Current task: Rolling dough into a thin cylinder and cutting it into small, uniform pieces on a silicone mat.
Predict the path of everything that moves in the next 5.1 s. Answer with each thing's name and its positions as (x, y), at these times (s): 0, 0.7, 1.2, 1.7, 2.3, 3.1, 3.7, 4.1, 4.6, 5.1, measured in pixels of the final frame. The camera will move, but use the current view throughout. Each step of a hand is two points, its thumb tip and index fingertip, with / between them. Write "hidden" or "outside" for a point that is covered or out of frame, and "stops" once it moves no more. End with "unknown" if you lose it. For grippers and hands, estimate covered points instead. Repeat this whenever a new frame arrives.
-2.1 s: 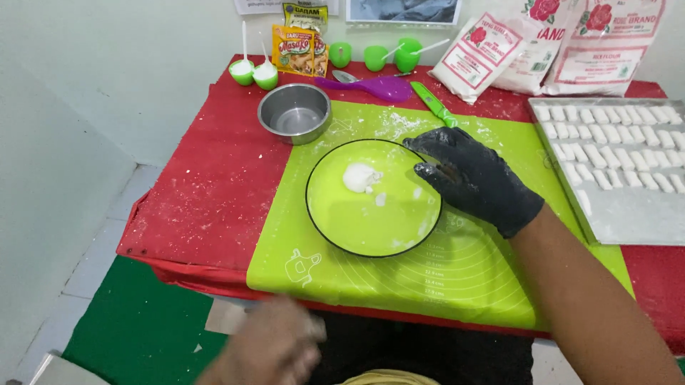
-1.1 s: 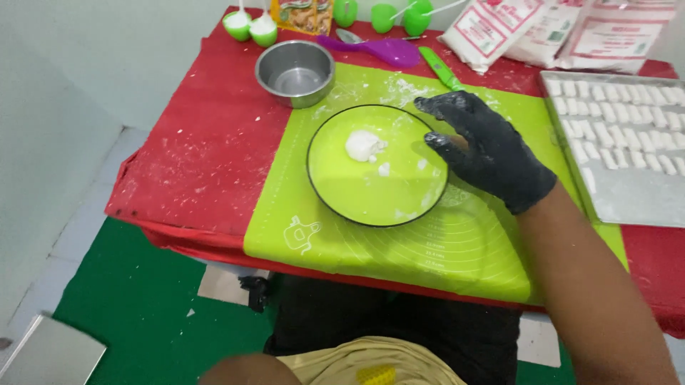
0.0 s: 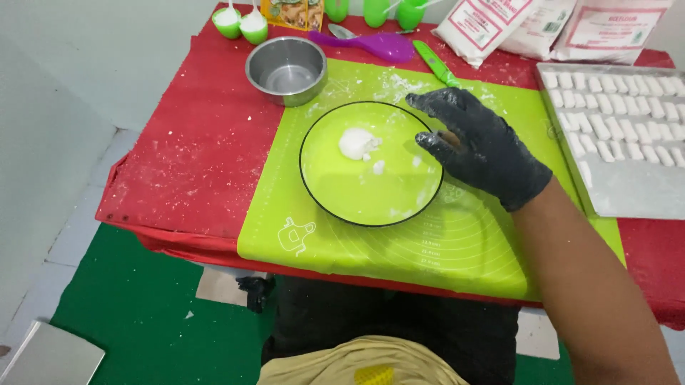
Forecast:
white dough lump: (358, 143) (349, 148) (348, 148) (344, 145) (346, 145) (346, 145) (348, 148) (343, 143) stops
left hand: outside (352, 91)/(360, 90) (350, 83)/(360, 96) (347, 93)/(352, 98) (347, 92)/(353, 94) (346, 94)/(353, 97) (350, 133)/(355, 111) (356, 148)/(357, 114) (366, 130)/(361, 94) (352, 92)/(353, 66)
right hand: (415, 134)/(412, 99) (358, 161)/(344, 137) (353, 148)/(343, 135) (352, 140)/(346, 131) (364, 146)/(354, 134) (360, 153)/(350, 129) (363, 142)/(355, 129) (365, 133)/(362, 120) (361, 136)/(351, 111) (390, 91)/(398, 127)

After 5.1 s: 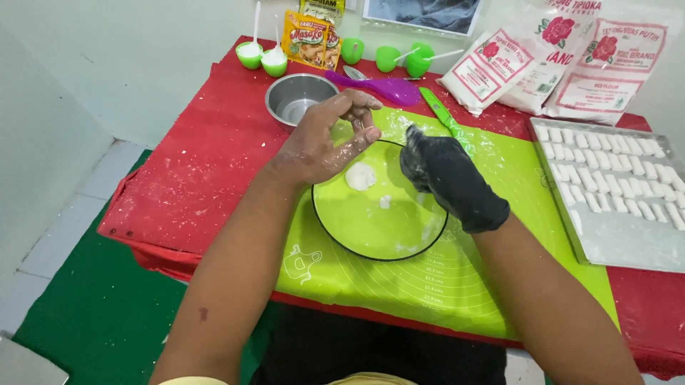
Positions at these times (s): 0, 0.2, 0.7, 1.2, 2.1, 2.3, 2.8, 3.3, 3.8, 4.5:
small white dough ball: hidden hidden hidden (417, 170) (392, 184) (392, 187) (392, 194) (392, 200) (392, 207) (396, 218)
left hand: (379, 131)/(381, 107) (375, 124)/(376, 105) (370, 124)/(377, 113) (367, 121)/(375, 112) (366, 128)/(374, 118) (368, 136)/(377, 125) (370, 138)/(379, 129) (369, 139)/(379, 131) (368, 139)/(375, 133) (367, 142)/(373, 135)
right hand: (408, 131)/(414, 165) (390, 151)/(385, 166) (402, 141)/(393, 157) (406, 133)/(402, 159) (388, 187)/(380, 167) (379, 210)/(382, 189) (383, 195)/(384, 190) (397, 204)/(393, 186) (384, 213)/(377, 194) (386, 229)/(382, 205)

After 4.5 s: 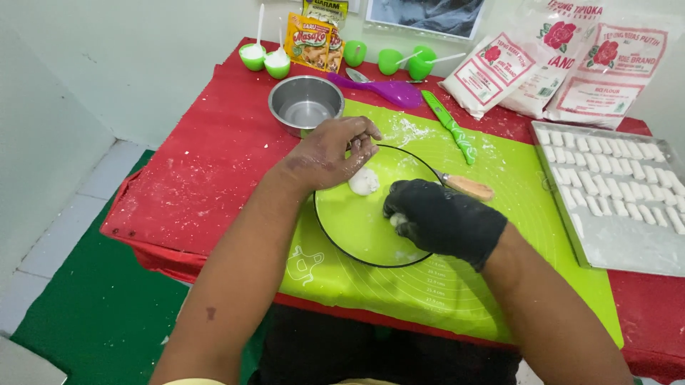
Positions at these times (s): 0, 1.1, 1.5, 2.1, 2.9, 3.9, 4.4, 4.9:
green plate with black rim: (381, 205) (381, 205) (381, 205) (385, 206) (241, 183) (198, 167) stops
white dough lump: (364, 182) (364, 182) (364, 182) (364, 182) (229, 160) (188, 153) stops
small white dough ball: (398, 220) hidden hidden hidden (397, 156) (383, 174) (361, 146) (310, 98)
left hand: (370, 144)/(376, 137) (373, 135)/(379, 129) (371, 133)/(378, 128) (341, 169)/(318, 170) (166, 174)/(159, 197) (361, 178)/(371, 159) (362, 157)/(355, 130) (303, 105)/(310, 96)
right hand: (388, 232)/(384, 207) (415, 127)/(428, 175) (426, 121)/(429, 165) (412, 140)/(403, 130) (397, 164)/(388, 130) (370, 186)/(378, 148) (391, 169)/(399, 119) (407, 151)/(411, 112)

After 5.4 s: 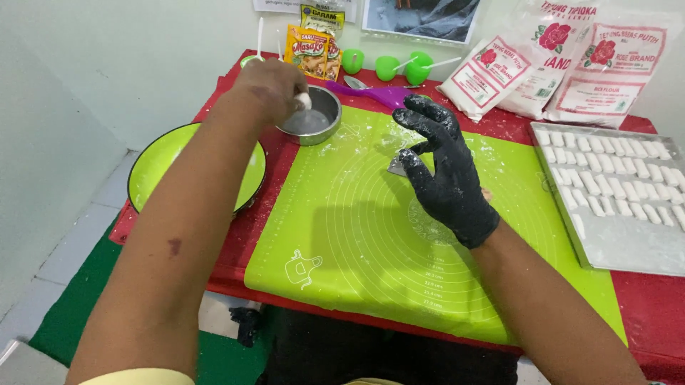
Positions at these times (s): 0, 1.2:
left hand: (305, 110)/(302, 99) (398, 111)/(415, 118)
right hand: (403, 151)/(398, 116) (475, 101)/(464, 129)

